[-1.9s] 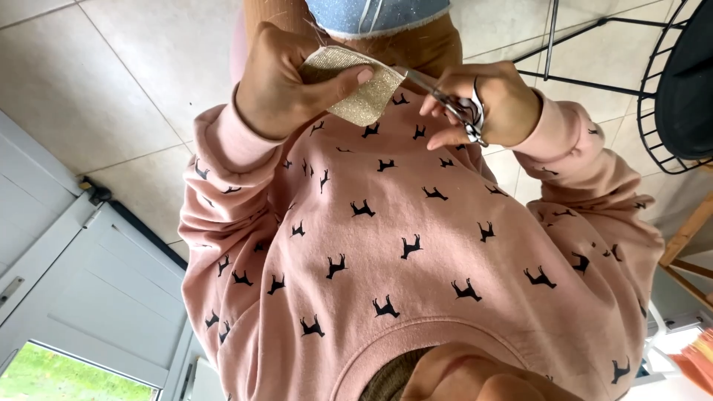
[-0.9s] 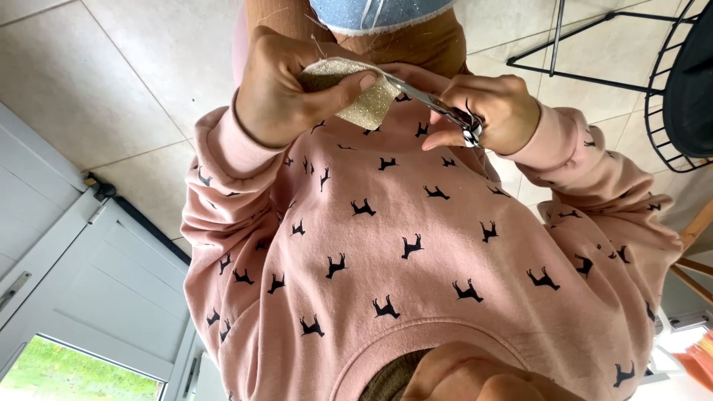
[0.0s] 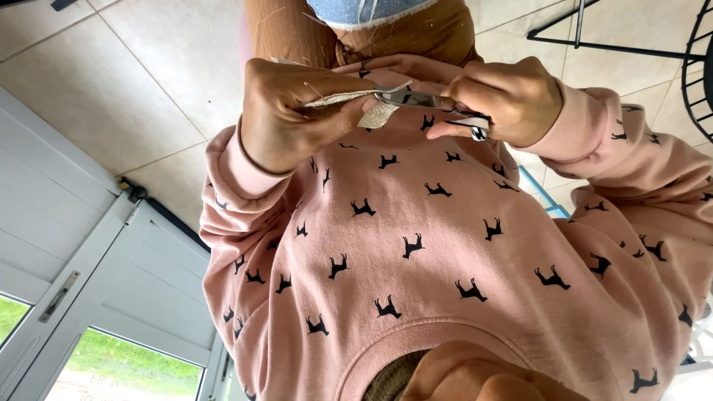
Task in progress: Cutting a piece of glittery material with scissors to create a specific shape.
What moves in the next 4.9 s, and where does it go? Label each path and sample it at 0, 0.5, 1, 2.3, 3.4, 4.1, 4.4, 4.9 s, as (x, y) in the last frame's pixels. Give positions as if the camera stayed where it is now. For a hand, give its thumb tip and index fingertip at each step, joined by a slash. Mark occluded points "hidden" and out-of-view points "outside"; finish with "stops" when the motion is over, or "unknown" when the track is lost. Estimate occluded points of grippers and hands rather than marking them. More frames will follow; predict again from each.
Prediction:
gold glitter fabric piece: (359, 105) (364, 108) (366, 113) (380, 117) (346, 8) (362, 18) (299, 54) (262, 67)
left hand: (370, 99)/(369, 87) (378, 106)/(376, 96) (378, 115)/(379, 110) (399, 125)/(390, 125) (210, 29)/(234, 14) (398, 77)/(389, 30) (335, 70)/(315, 36) (283, 72)/(262, 36)
right hand: (422, 122)/(434, 78) (421, 125)/(438, 80) (417, 129)/(407, 70) (419, 137)/(440, 97) unknown

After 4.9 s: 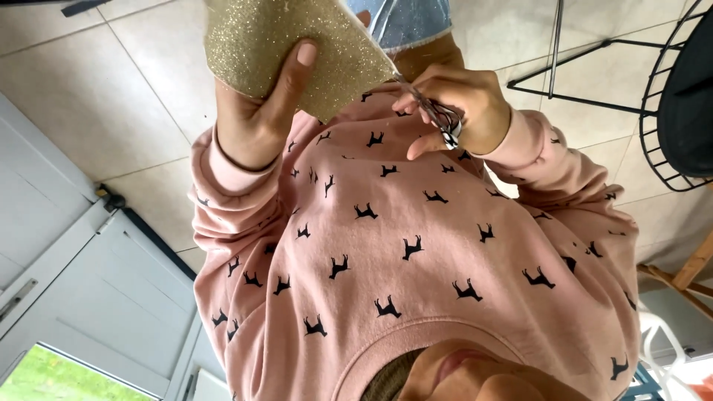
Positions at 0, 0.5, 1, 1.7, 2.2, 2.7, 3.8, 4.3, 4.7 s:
gold glitter fabric piece: (292, 50) (287, 52) (287, 53) (290, 54) (286, 53) (296, 61) (312, 65) (316, 62) (329, 66)
left hand: (309, 58)/(296, 22) (309, 58)/(298, 23) (309, 59)/(295, 24) (309, 58)/(304, 30) (359, 80)/(307, 24) (364, 97)/(326, 57) (361, 109)/(316, 48) (371, 111)/(337, 67) (383, 116)/(364, 83)
right hand: (402, 159)/(400, 108) (398, 158)/(402, 108) (396, 152)/(405, 115) (396, 148)/(410, 121) (396, 142)/(416, 118) (396, 140)/(424, 116) (396, 144)/(422, 107) (399, 143)/(428, 112) (395, 147)/(422, 108)

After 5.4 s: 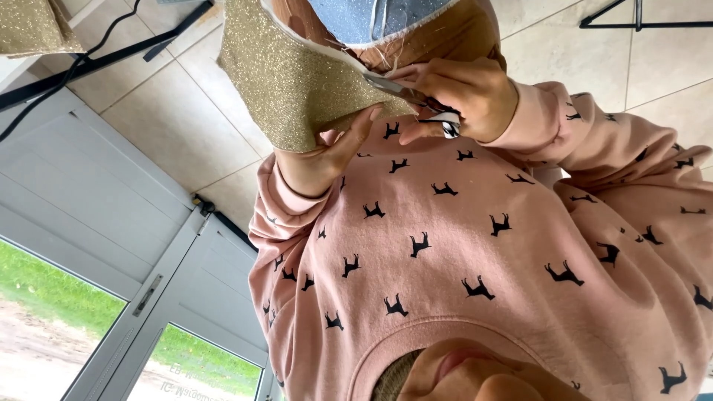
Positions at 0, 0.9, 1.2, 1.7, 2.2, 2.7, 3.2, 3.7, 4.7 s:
gold glitter fabric piece: (304, 80) (321, 81) (282, 69) (294, 74) (305, 74) (318, 72) (322, 73) (326, 76) (347, 77)
scissors with black-and-white handles: (421, 99) (422, 104) (423, 104) (420, 102) (423, 105) (425, 106) (428, 109) (429, 112) (431, 100)
left hand: (377, 116)/(355, 95) (391, 121)/(367, 77) (327, 111)/(303, 91) (338, 96)/(332, 97) (348, 94)/(333, 96) (355, 97)/(335, 95) (357, 97)/(340, 99) (362, 100)/(344, 106) (380, 106)/(364, 118)
right hand: (400, 141)/(419, 96) (393, 139)/(428, 111) (390, 133)/(425, 104) (385, 143)/(407, 96) (391, 152)/(411, 108) (385, 151)/(411, 103) (390, 152)/(411, 103) (387, 152)/(414, 103) (392, 140)/(418, 100)

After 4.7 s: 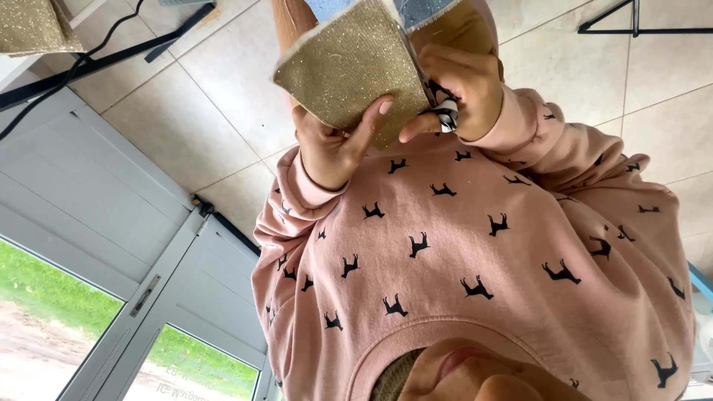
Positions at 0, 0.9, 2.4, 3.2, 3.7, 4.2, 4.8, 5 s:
gold glitter fabric piece: (354, 72) (357, 63) (373, 86) (359, 88) (359, 92) (368, 93) (370, 97) (372, 99)
scissors with black-and-white handles: (437, 98) (426, 86) (443, 67) (450, 92) (443, 94) (448, 101) (456, 106) (449, 106)
left hand: (386, 103)/(370, 115) (366, 51)/(356, 50) (389, 75)/(374, 64) (363, 72)/(358, 73) (368, 80)/(362, 70) (374, 91)/(372, 76) (374, 95)/(373, 78) (380, 99)/(377, 81)
right hand: (397, 137)/(424, 98) (375, 128)/(407, 73) (399, 104)/(411, 73) (452, 148)/(442, 101) (438, 137)/(446, 89) (447, 148)/(458, 95) (448, 134)/(477, 94) (445, 137)/(457, 90)

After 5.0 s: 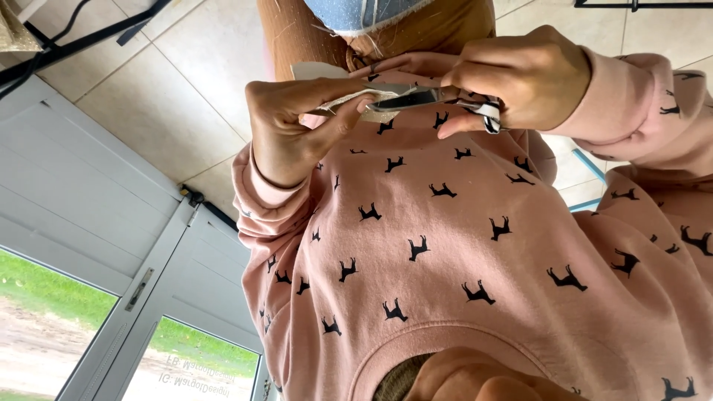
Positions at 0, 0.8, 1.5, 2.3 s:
gold glitter fabric piece: (359, 100) (362, 104) (372, 103) (381, 100)
left hand: (368, 99)/(363, 81) (367, 104)/(366, 95) (387, 110)/(383, 104) (404, 106)/(360, 126)
right hand: (441, 131)/(451, 79) (431, 122)/(416, 62) (433, 118)/(425, 63) (428, 104)/(415, 60)

